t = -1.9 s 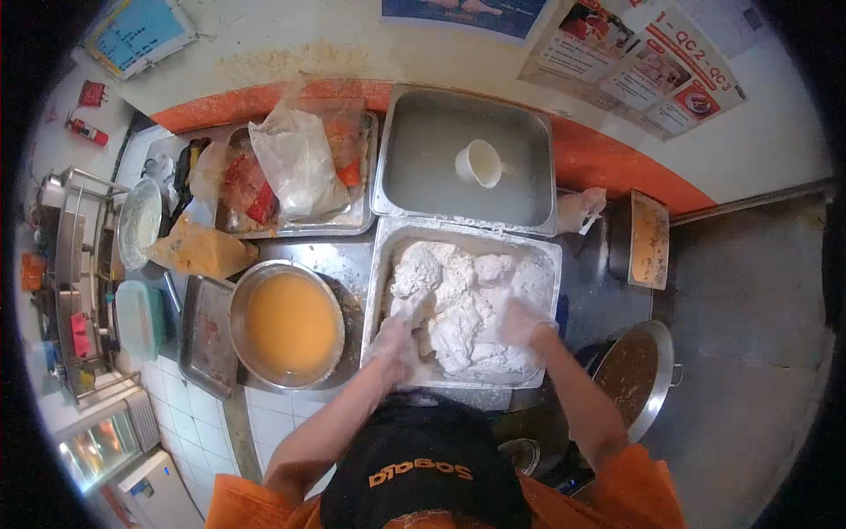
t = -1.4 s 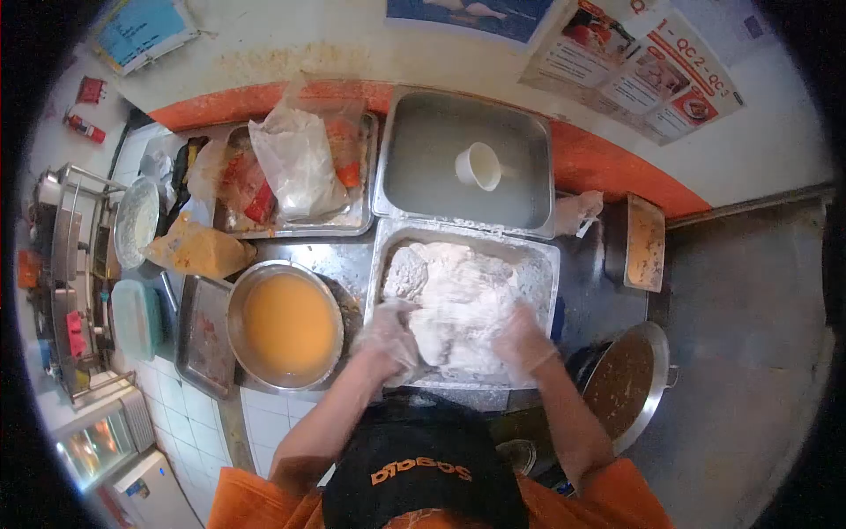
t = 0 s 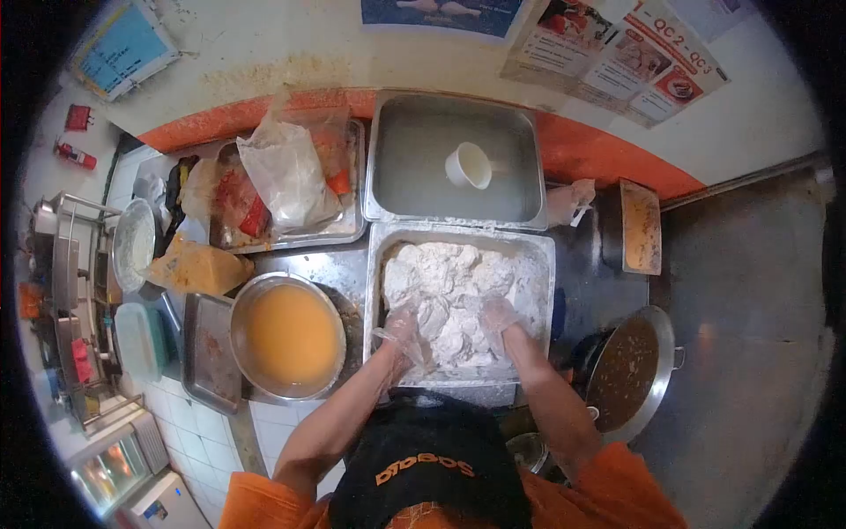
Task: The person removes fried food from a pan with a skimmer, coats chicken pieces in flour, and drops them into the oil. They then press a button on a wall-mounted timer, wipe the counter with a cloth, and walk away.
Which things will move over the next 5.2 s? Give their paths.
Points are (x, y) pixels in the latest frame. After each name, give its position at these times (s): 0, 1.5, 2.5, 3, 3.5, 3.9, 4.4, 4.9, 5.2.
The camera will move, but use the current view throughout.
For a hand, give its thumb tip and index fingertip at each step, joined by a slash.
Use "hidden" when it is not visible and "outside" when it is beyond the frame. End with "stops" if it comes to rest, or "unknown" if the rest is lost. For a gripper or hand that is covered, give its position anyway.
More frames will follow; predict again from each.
flour-coated chicken piece: hidden hidden hidden hidden hidden hidden (542, 331) (495, 360) (505, 343)
left hand: (413, 296)/(426, 297) (420, 298)/(430, 271) (438, 252)/(438, 258) (441, 313)/(428, 283) (407, 298)/(416, 300) (409, 303)/(418, 312) (427, 366)/(425, 324) (415, 359)/(419, 344) (426, 357)/(438, 345)
right hand: (481, 316)/(485, 311) (488, 316)/(488, 309) (475, 277)/(490, 270) (467, 327)/(466, 299) (455, 286)/(451, 277) (457, 305)/(468, 309) (539, 325)/(535, 304) (512, 367)/(513, 361) (510, 355)/(512, 346)

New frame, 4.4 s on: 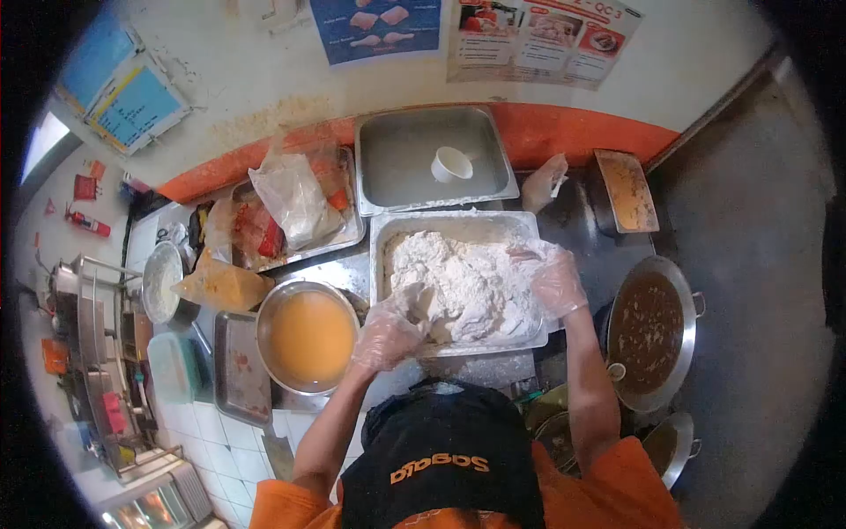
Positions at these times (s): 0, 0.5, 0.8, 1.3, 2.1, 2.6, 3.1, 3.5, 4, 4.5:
flour-coated chicken piece: (525, 271) (491, 312) (496, 293) (656, 353) hidden hidden hidden hidden hidden hidden
flour-coated chicken piece: (420, 311) (419, 320) (420, 308) (624, 311) hidden hidden hidden hidden hidden hidden
flour-coated chicken piece: hidden hidden hidden hidden hidden hidden (459, 272) (470, 272) (554, 278) (665, 323)
flour-coated chicken piece: hidden hidden hidden hidden hidden (421, 294) (415, 299) (388, 281) (482, 274) (653, 310)
left hand: (429, 326)/(421, 288) (415, 317)/(416, 301) (422, 309)/(429, 294) (618, 315)/(630, 303) (608, 298)/(614, 288) (406, 292)/(414, 284) (402, 297)/(409, 290) (404, 285)/(408, 272) (479, 277)/(480, 252) (657, 311)/(649, 302)
right hand: (520, 266)/(511, 249) (509, 315)/(509, 310) (503, 303)/(505, 297) (660, 358)/(663, 353) (652, 291)/(655, 286) (470, 301)/(470, 295) (460, 277)/(462, 278) (479, 279)/(478, 274) (559, 274)/(565, 260) (666, 317)/(666, 317)

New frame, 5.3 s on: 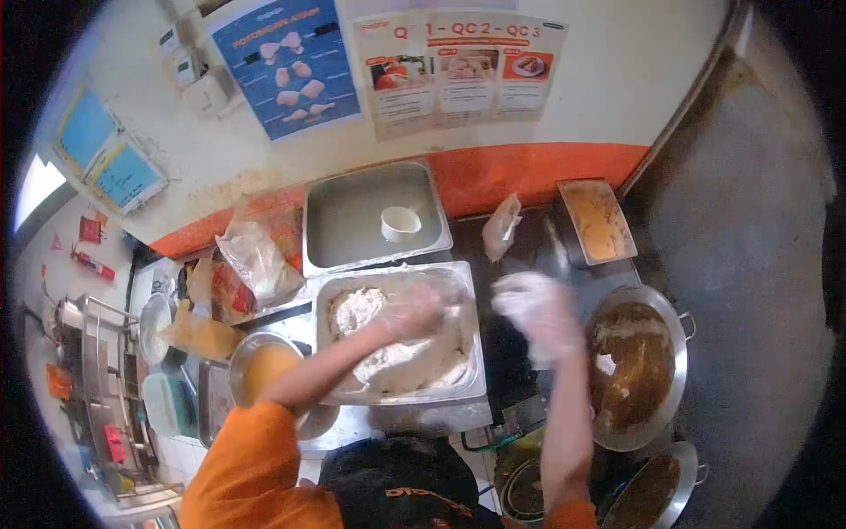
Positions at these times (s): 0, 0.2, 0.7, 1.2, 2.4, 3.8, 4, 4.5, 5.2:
flour-coated chicken piece: hidden (415, 311) (421, 307) (435, 318) hidden hidden hidden hidden hidden
flour-coated chicken piece: hidden hidden hidden hidden hidden (376, 370) (383, 357) (420, 324) (651, 362)
flour-coated chicken piece: hidden hidden hidden hidden hidden (355, 323) (349, 324) (400, 295) (616, 339)
left hand: (444, 313)/(453, 303) (377, 317)/(379, 310) (365, 312)/(370, 303) (395, 326)/(395, 300) (454, 322)/(469, 312) (347, 314)/(348, 310) (349, 325)/(340, 317) (397, 304)/(399, 280) (619, 349)/(619, 343)
right hand: (513, 300)/(508, 289) (428, 316)/(430, 311) (429, 306)/(428, 303) (454, 328)/(460, 319) (483, 342)/(479, 329) (382, 375)/(387, 372) (388, 364)/(395, 367) (437, 351)/(443, 342) (655, 367)/(656, 365)

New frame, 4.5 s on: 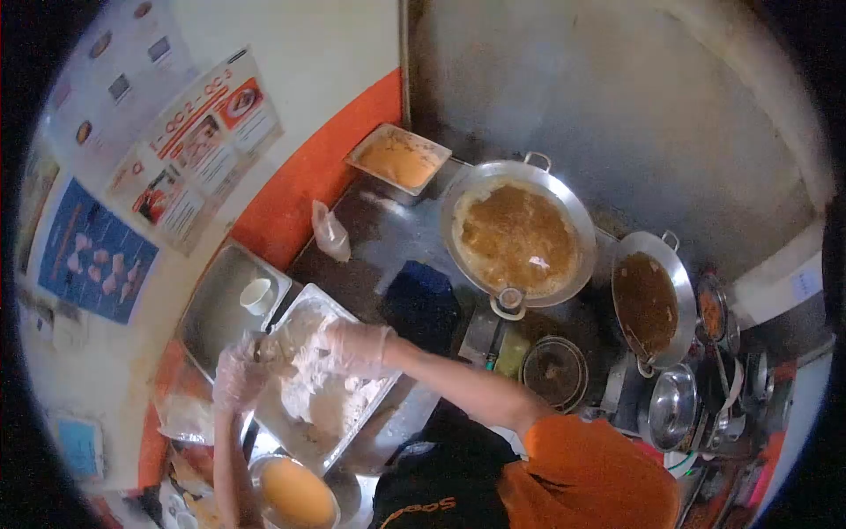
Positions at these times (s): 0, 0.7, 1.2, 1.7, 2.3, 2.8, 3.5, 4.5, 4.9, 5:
flour-coated chicken piece: (315, 357) (526, 214) (478, 238) (478, 238) hidden hidden hidden hidden hidden hidden
flour-coated chicken piece: (274, 350) (476, 225) hidden hidden hidden hidden hidden hidden hidden hidden
flour-coated chicken piece: hidden hidden hidden hidden (310, 382) (310, 374) (291, 368) (434, 234) (512, 208) (516, 212)
flour-coated chicken piece: hidden hidden hidden hidden (290, 402) (290, 402) (287, 415) (345, 292) (484, 245) (490, 247)
left hand: (276, 359)/(264, 341) (486, 230)/(483, 226) (346, 291)/(342, 286) (293, 412)/(288, 400) (290, 413)/(289, 406) (292, 418)/(288, 408) (285, 428)/(280, 425) (363, 301)/(349, 293) (497, 245)/(490, 246) (498, 247)/(495, 248)
right hand: (327, 365)/(328, 355) (534, 214)/(533, 211) (445, 208)/(441, 198) (342, 344)/(339, 337) (313, 394)/(311, 380) (307, 383)/(308, 375) (294, 370)/(294, 364) (446, 222)/(438, 214) (512, 206)/(510, 205) (514, 208)/(516, 209)

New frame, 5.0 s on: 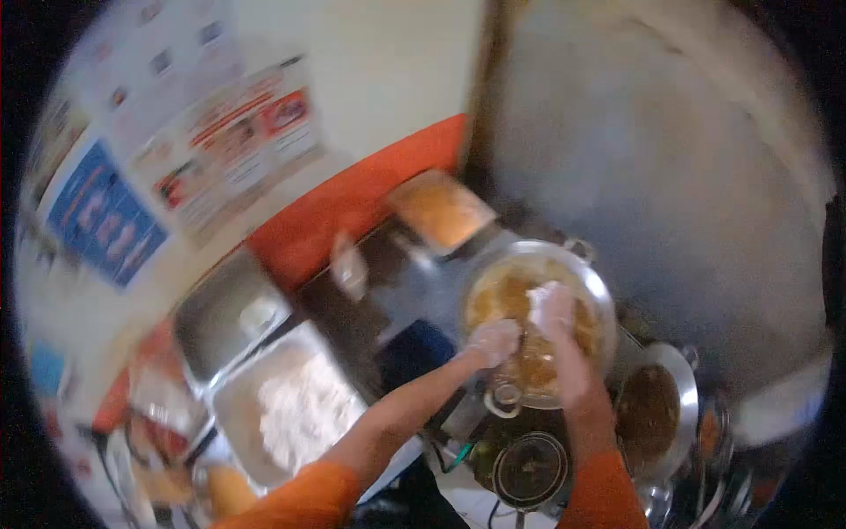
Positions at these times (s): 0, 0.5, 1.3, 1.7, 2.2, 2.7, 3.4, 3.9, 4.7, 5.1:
flour-coated chicken piece: hidden hidden hidden hidden (315, 422) (309, 399) (284, 398) (442, 339) (548, 296) (538, 303)
flour-coated chicken piece: hidden hidden (235, 413) (230, 412) (283, 431) (267, 420) (233, 406) (307, 358) (526, 294) hidden
left hand: (512, 339)/(509, 339) (297, 403)/(306, 393) (245, 423)/(240, 407) (237, 419)/(235, 403) (274, 434)/(272, 424) (265, 427)/(265, 415) (236, 415)/(236, 400) (316, 386)/(308, 350) (529, 297)/(519, 288) (498, 311)/(504, 301)
right hand: (541, 297)/(544, 299) (351, 339)/(346, 321) (314, 400)/(314, 384) (315, 401)/(320, 390) (314, 421)/(318, 417) (304, 404)/(312, 404) (281, 395)/(281, 394) (460, 334)/(448, 320) (546, 297)/(548, 297) (566, 287)/(564, 286)

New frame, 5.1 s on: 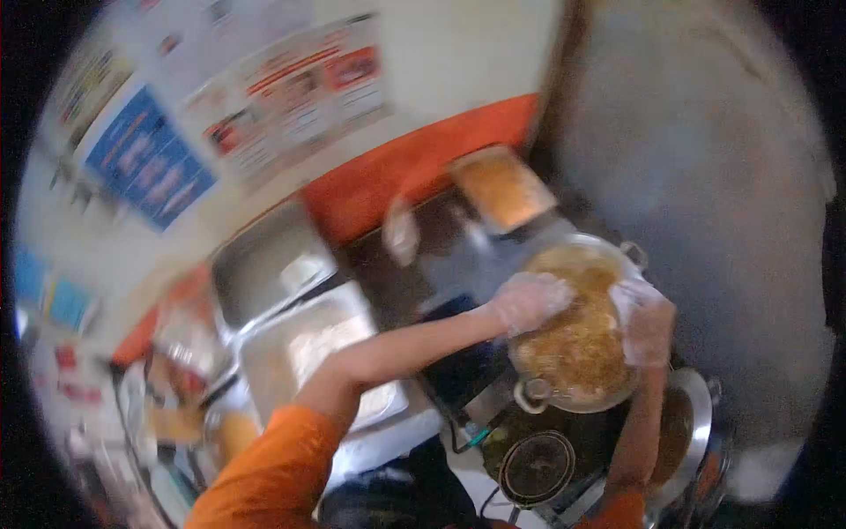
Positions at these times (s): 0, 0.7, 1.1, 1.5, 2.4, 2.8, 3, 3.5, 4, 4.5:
flour-coated chicken piece: (585, 302) (565, 312) stops
flour-coated chicken piece: hidden (320, 408) (272, 397) (258, 378) (223, 374) (213, 372) (214, 366) (216, 371) (221, 382) (205, 402)
left hand: (549, 305)/(556, 296) (304, 415)/(307, 402) (267, 398)/(269, 391) (259, 388)/(255, 377) (233, 383)/(223, 367) (222, 383)/(212, 366) (222, 380)/(214, 361) (223, 383)/(219, 364) (231, 390)/(227, 373) (218, 409)/(211, 391)
right hand: (622, 296)/(620, 294) (359, 371)/(365, 369) (329, 366)/(334, 358) (316, 362)/(322, 351) (301, 394)/(309, 380) (303, 389)/(303, 379) (328, 363)/(331, 346) (325, 377)/(330, 369) (309, 395)/(313, 391) (276, 395)/(278, 396)

